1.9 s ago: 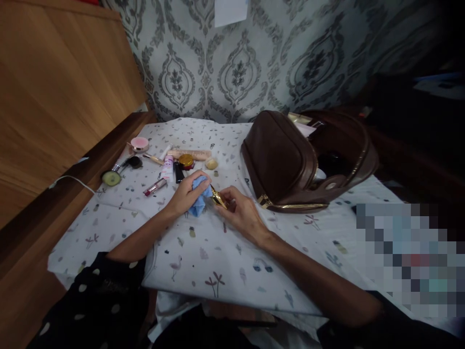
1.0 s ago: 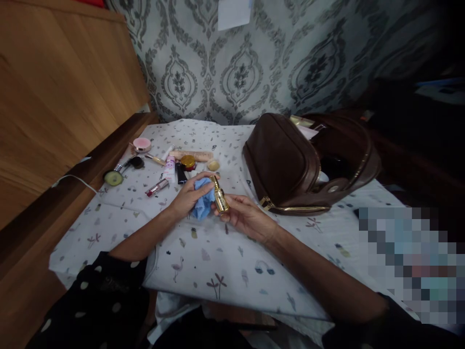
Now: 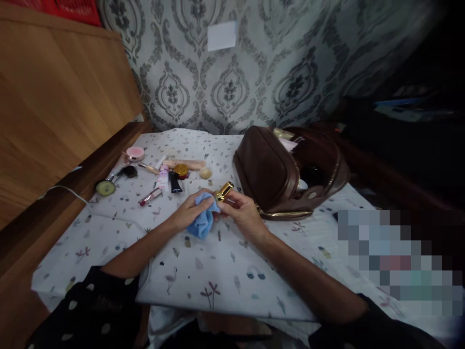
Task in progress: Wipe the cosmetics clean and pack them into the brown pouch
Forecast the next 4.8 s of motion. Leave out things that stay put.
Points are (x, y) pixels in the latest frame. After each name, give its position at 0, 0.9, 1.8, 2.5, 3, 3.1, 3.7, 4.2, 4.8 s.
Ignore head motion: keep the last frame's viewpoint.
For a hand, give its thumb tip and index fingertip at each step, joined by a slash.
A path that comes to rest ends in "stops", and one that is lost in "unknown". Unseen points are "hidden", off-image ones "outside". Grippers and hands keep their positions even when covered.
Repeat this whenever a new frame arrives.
blue cloth: (203, 217) (241, 195) hidden (300, 219) (302, 221) (304, 220) (298, 219) (278, 229) (262, 241)
slim gold bottle: (225, 192) (281, 169) (331, 175) (318, 179) (316, 186) (317, 188) (320, 187) hidden hidden
left hand: (213, 197)/(216, 201) (258, 168)/(254, 170) (279, 216)/(322, 197) (281, 222)/(326, 210) (295, 222)/(323, 211) (296, 221)/(323, 211) (298, 218)/(322, 218) (270, 228)/(298, 227) (252, 248)/(277, 251)
right hand: (216, 203)/(217, 200) (302, 166)/(295, 162) (334, 171)/(334, 176) (330, 175)/(323, 182) (332, 180)/(324, 188) (333, 181)/(329, 191) (337, 192)/(332, 198) (318, 184)/(303, 180) (299, 194)/(288, 190)

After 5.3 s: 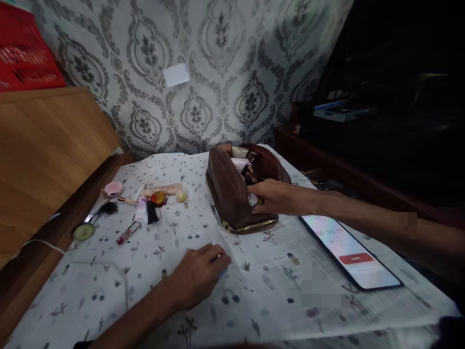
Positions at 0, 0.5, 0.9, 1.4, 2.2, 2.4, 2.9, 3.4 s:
blue cloth: (221, 272) (192, 240) (164, 198) (164, 198) (110, 222) (95, 228) (139, 203) (157, 210)
left hand: (210, 269)/(228, 264) (186, 239)/(196, 232) (163, 197)/(160, 194) (164, 196)/(158, 193) (91, 202)/(91, 199) (85, 215)/(84, 215) (134, 190)/(135, 186) (162, 199)/(160, 195)
right hand: (255, 208)/(245, 205) (249, 194)/(244, 187) (206, 230)/(199, 230) (166, 230)/(169, 226) (167, 233)/(170, 231) (168, 233)/(170, 231) (171, 233)/(170, 234) (176, 234)/(171, 230)

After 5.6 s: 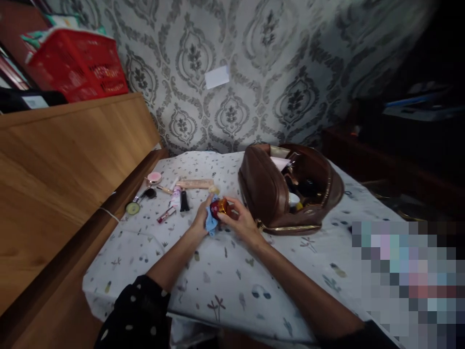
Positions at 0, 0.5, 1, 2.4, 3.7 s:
blue cloth: (211, 221) (221, 221) hidden (222, 222) hidden
red jar with gold lid: (220, 208) (227, 202) (229, 207) (244, 200) (286, 183)
brown leather pouch: (288, 188) (288, 188) (288, 188) (288, 188) (299, 183)
right hand: (219, 213)/(223, 199) (223, 206)/(232, 199) (221, 211)/(235, 199) (236, 209)/(248, 190) (286, 191)/(283, 193)

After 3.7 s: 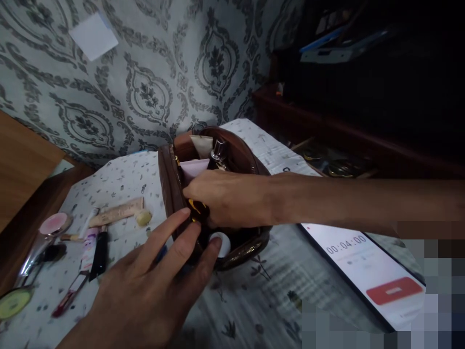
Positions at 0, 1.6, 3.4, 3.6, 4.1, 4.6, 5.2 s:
blue cloth: hidden (159, 246) (92, 267) (93, 266) (60, 302) (119, 306) (127, 290)
red jar with gold lid: (197, 207) (191, 216) hidden hidden hidden hidden hidden
white and purple tube with pink cap: (89, 249) (89, 249) (91, 247) (95, 246) (86, 276) (125, 302) (135, 286)
brown leather pouch: (216, 199) (215, 197) (193, 214) stops
left hand: (180, 266)/(215, 241) (188, 262)/(208, 245) (91, 249)/(89, 246) (93, 249)/(92, 244) (74, 283)/(87, 266) (111, 282)/(128, 272) (123, 260)/(126, 250)
right hand: (203, 216)/(201, 220) (245, 265)/(236, 261) (162, 347)/(197, 278) outside (100, 315)/(118, 267) (116, 313)/(132, 286) (125, 302)/(140, 277)

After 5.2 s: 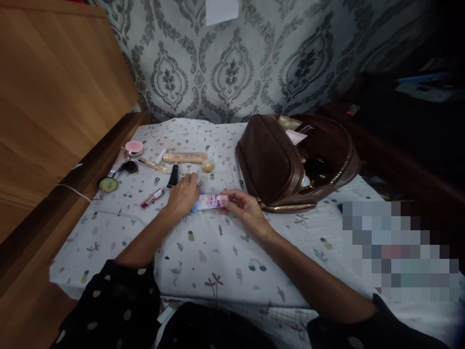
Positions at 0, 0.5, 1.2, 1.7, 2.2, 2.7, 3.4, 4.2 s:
blue cloth: (194, 207) (224, 205) (199, 200) (227, 204) (201, 190) (199, 192) (204, 190) (276, 178)
white and purple tube with pink cap: (212, 202) (228, 198) (213, 203) (217, 199) (221, 195) (219, 195) (229, 194) (405, 150)
brown leather pouch: (294, 162) (294, 162) (294, 162) (294, 162) (294, 162) (294, 162) (294, 162) (303, 157)
left hand: (197, 186)/(197, 181) (221, 194)/(219, 201) (204, 184)/(198, 194) (226, 204)/(228, 192) (208, 192)/(208, 189) (207, 190)/(203, 192) (213, 190)/(212, 190) (285, 201)/(310, 195)
right hand: (221, 201)/(221, 196) (216, 213)/(221, 197) (219, 209)/(215, 197) (224, 197)/(226, 199) (228, 191)/(229, 201) (223, 199)/(225, 190) (244, 188)/(240, 199) (463, 135)/(424, 134)

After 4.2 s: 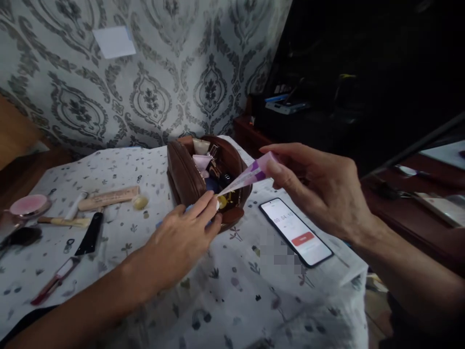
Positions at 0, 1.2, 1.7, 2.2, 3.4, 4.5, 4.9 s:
blue cloth: (188, 209) (184, 216) (182, 226) (152, 247) (175, 204) (169, 223) (95, 231)
white and purple tube with pink cap: (251, 174) (231, 200) stops
black tube: (90, 235) (90, 235) (90, 235) (90, 235) (90, 235) (90, 235) (94, 219)
brown leather pouch: (209, 180) (217, 179) (220, 178) (211, 183) stops
left hand: (200, 232)/(220, 218) (201, 234)/(215, 229) (202, 242)/(210, 237) (152, 249)/(162, 242) (178, 206)/(199, 193) (167, 226)/(187, 205) (92, 234)/(96, 221)

